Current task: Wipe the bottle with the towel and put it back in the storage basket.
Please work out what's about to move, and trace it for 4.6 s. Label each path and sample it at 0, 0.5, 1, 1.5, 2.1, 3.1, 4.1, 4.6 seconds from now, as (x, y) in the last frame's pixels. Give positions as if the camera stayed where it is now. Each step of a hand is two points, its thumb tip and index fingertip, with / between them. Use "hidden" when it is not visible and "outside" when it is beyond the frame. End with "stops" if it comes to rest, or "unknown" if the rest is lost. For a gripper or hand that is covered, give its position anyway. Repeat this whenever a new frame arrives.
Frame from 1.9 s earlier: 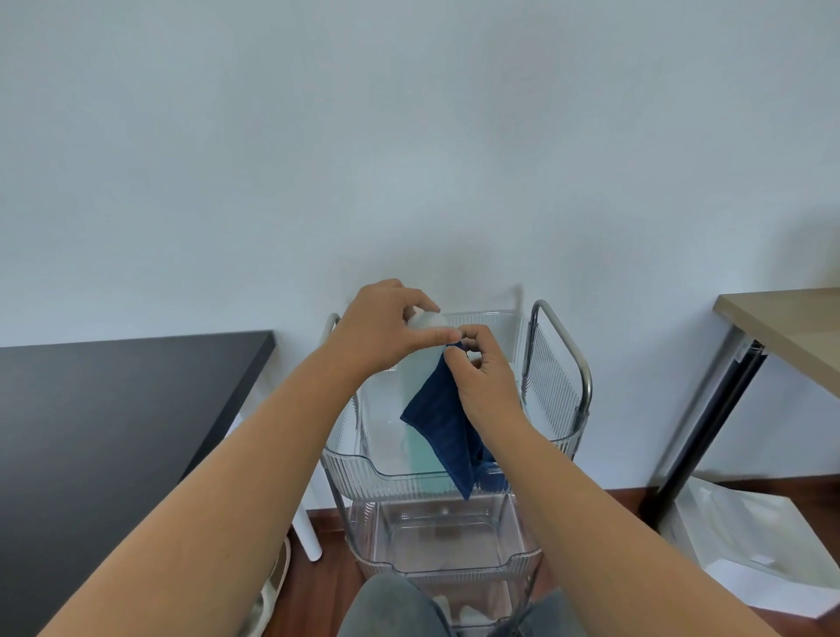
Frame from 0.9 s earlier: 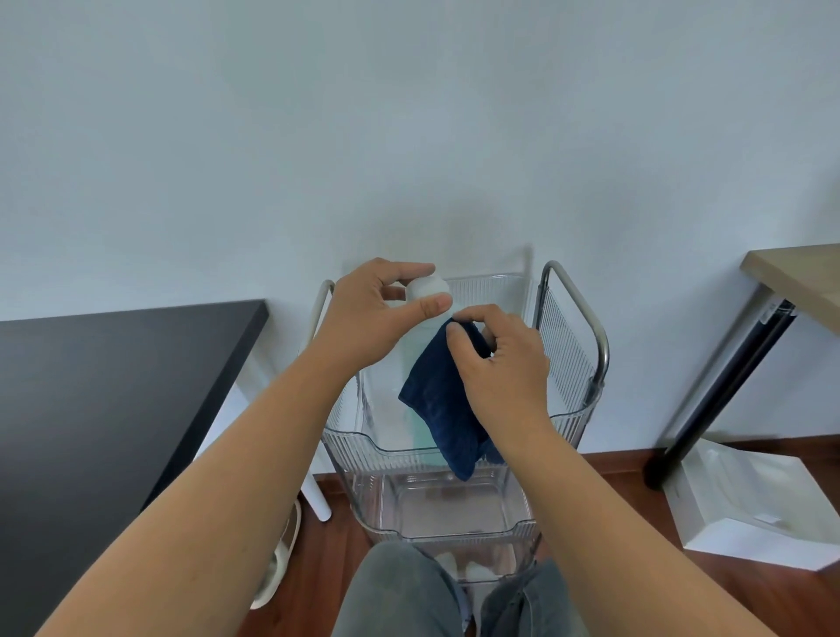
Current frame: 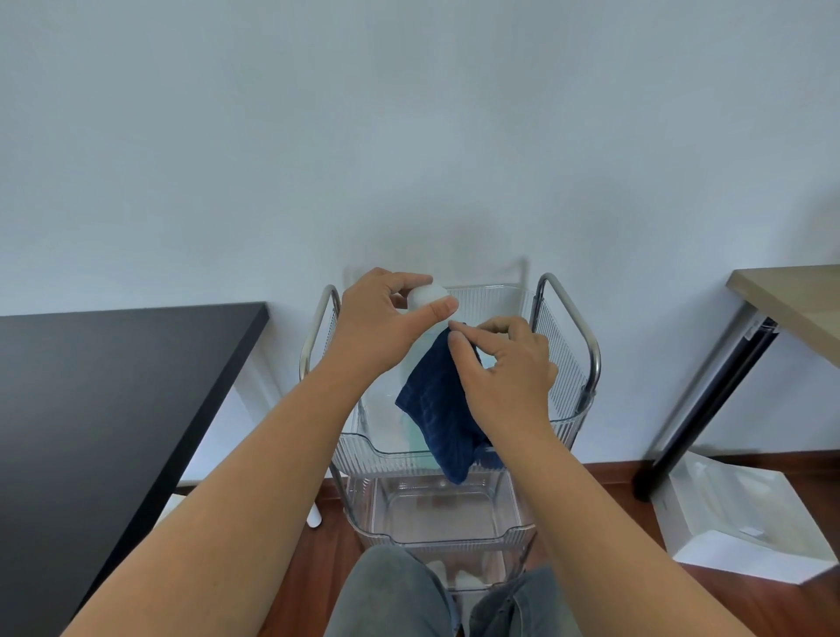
translucent bottle of green liquid: (420, 357) (419, 360) (417, 369) (422, 371) (432, 351) (440, 350) (441, 350) (436, 363)
dark blue towel: (442, 401) (438, 404) (448, 397) (460, 396) (468, 397) (482, 394) (479, 392) (475, 389)
left hand: (456, 298)/(436, 277) (455, 296)/(431, 284) (450, 299)/(435, 278) (446, 302)/(436, 279) (469, 351)/(414, 296) (488, 346)/(413, 301) (473, 342)/(431, 312) (441, 343)/(443, 312)
right hand: (455, 330)/(446, 322) (448, 333)/(442, 310) (458, 327)/(456, 306) (452, 306)/(435, 301) (464, 322)/(449, 302) (468, 308)/(448, 293) stops

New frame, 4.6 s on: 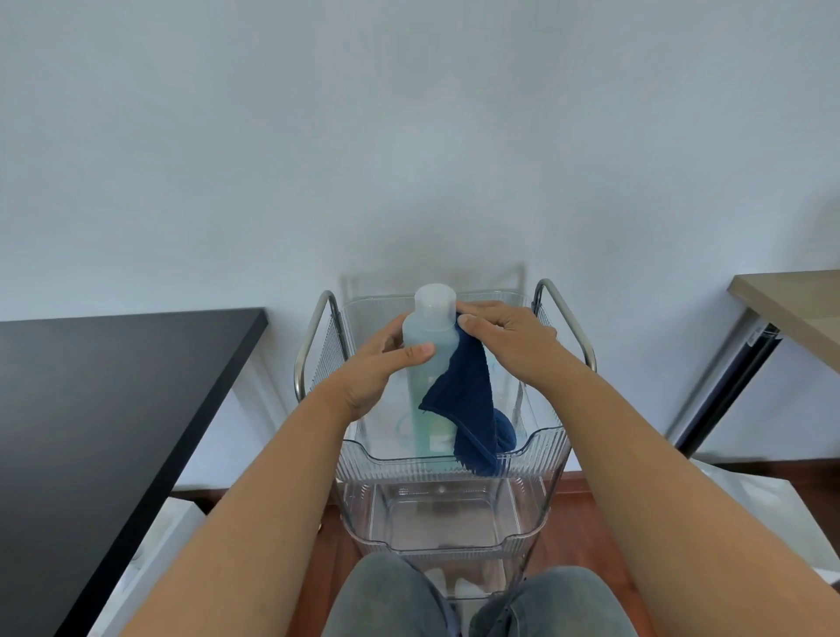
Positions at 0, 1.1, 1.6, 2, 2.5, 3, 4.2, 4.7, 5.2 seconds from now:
translucent bottle of green liquid: (430, 370) (429, 368) (424, 373) (425, 373) (414, 375) (412, 361) (416, 372) stops
left hand: (434, 351)/(438, 318) (455, 339)/(419, 311) (431, 345)/(424, 308) (440, 337)/(419, 308) (412, 347)/(422, 314) (444, 356)/(389, 291) (423, 345)/(410, 314) (437, 345)/(395, 304) (406, 343)/(404, 314)
right hand: (460, 311)/(441, 300) (459, 314)/(438, 302) (451, 330)/(434, 308) (451, 332)/(438, 304) (435, 328)/(423, 304) stops

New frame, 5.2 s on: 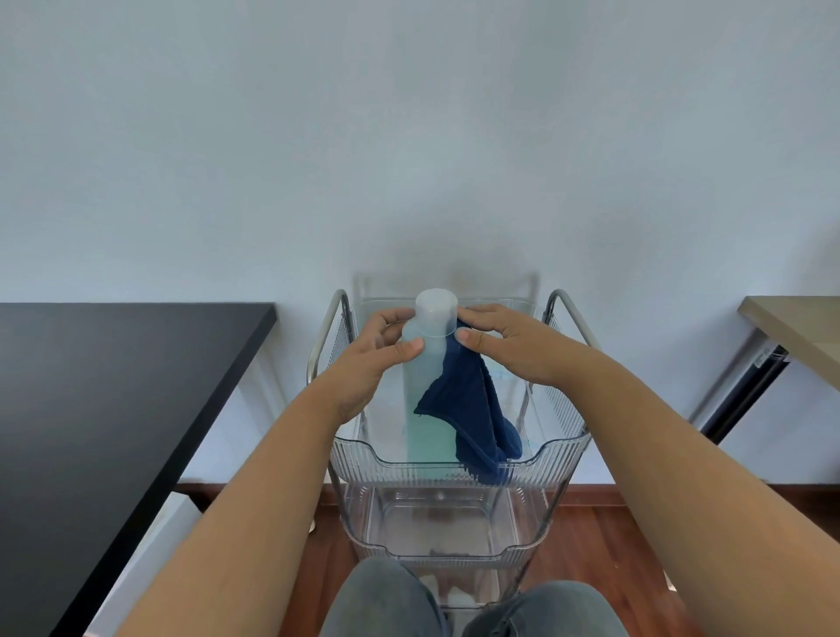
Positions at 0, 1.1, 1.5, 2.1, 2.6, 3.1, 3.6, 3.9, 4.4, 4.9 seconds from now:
dark blue towel: (470, 406) (470, 405) (469, 406) (465, 403) (461, 402) (479, 397) (498, 393) stops
left hand: (423, 346)/(420, 317) (436, 339)/(416, 318) (430, 338)/(426, 312) (427, 343)/(430, 313) (435, 348)/(423, 312) (424, 333)/(425, 302) (443, 311)/(417, 247) (427, 319)/(393, 239) (408, 325)/(399, 252) (415, 319)/(405, 252)
right hand: (455, 329)/(441, 305) (455, 328)/(439, 306) (453, 328)/(436, 308) (452, 329)/(435, 305) (452, 331)/(434, 303) (484, 320)/(471, 325) (490, 305)/(473, 304) stops

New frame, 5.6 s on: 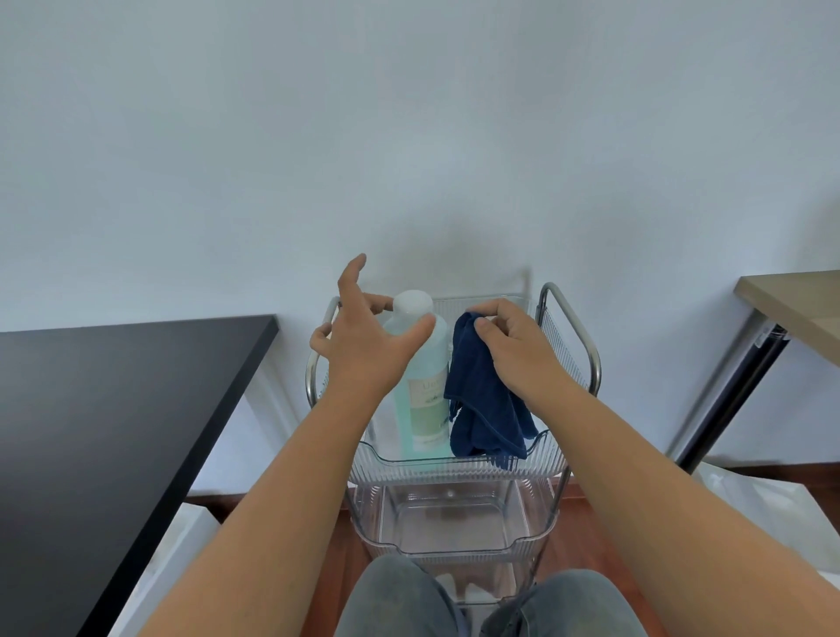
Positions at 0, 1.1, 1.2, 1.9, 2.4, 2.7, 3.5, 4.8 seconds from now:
translucent bottle of green liquid: (421, 376) (418, 372) (421, 374) (416, 374) (415, 376) (404, 369) (392, 325) (398, 313)
dark blue towel: (484, 393) (468, 400) (469, 404) (463, 404) (479, 396) (501, 399) (471, 369) (449, 364)
left hand: (427, 313)/(365, 258) (426, 320)/(411, 292) (442, 319)/(415, 293) (411, 320)/(408, 297) (452, 369)/(379, 305) (434, 353)/(380, 331) (366, 313)/(347, 289) (430, 295)/(399, 273)
right hand: (478, 315)/(464, 313) (444, 323)/(432, 315) (441, 322)/(431, 315) (440, 327)/(431, 313) (513, 319)/(505, 310) (546, 327)/(536, 315) (493, 313)/(481, 296) (412, 376)/(439, 279)

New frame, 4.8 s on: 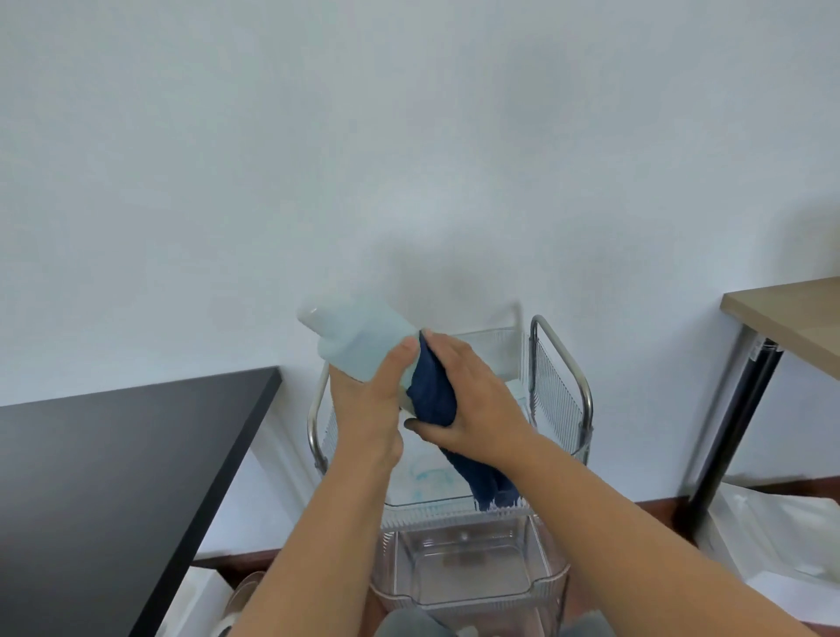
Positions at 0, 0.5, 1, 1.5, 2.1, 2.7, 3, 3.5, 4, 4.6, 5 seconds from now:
translucent bottle of green liquid: (387, 360) (377, 345) (367, 351) (360, 364) (360, 354) (375, 345) (370, 346) (374, 342) (375, 340) (455, 357) (504, 357)
dark blue towel: (440, 405) (440, 385) (450, 418) (423, 397) (431, 415) (446, 431) (437, 432) (451, 421) (489, 401) (539, 394) (542, 413)
left hand: (414, 341)/(387, 322) (379, 317)/(359, 322) (393, 381)/(397, 341) (388, 355)/(374, 341) (342, 325)/(366, 342) (371, 315)/(395, 334) (362, 323)/(406, 343) (365, 313)/(401, 327) (354, 305)/(381, 315) (483, 357)/(442, 341) (519, 381)/(494, 349)
right hand: (406, 419)/(424, 325) (433, 408)/(421, 329) (400, 431)/(398, 303) (404, 424)/(390, 329) (424, 440)/(392, 373) (434, 433)/(390, 415) (421, 447)/(393, 413) (442, 418)/(405, 428) (485, 378)/(426, 334) (543, 360)/(540, 357) (537, 390)/(529, 380)

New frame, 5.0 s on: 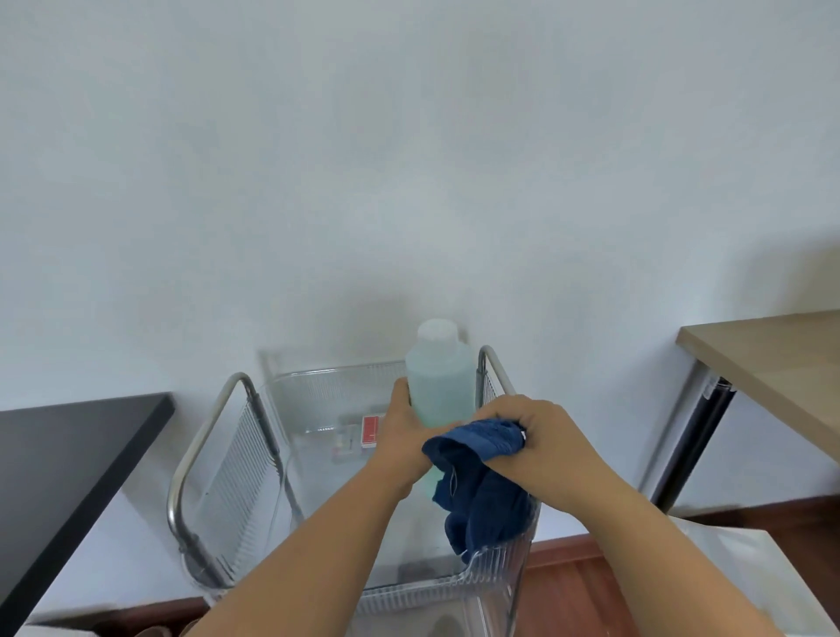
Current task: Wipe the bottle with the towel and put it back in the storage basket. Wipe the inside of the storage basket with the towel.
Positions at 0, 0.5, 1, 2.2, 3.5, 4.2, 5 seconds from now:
dark blue towel: (482, 483) (478, 484) (434, 485) (338, 544) (411, 527) (425, 527) (390, 546)
left hand: (458, 431)/(433, 387) (416, 390)/(406, 362) (422, 477)/(410, 437) (263, 478)/(274, 450) (227, 459)/(262, 433) (230, 462)/(261, 441) (232, 466)/(262, 448)
right hand: (478, 451)/(468, 439) (463, 437)/(461, 421) (427, 404)/(431, 420) (387, 504)/(409, 497) (422, 552)/(433, 523) (448, 547)/(452, 519) (421, 539)/(425, 520)

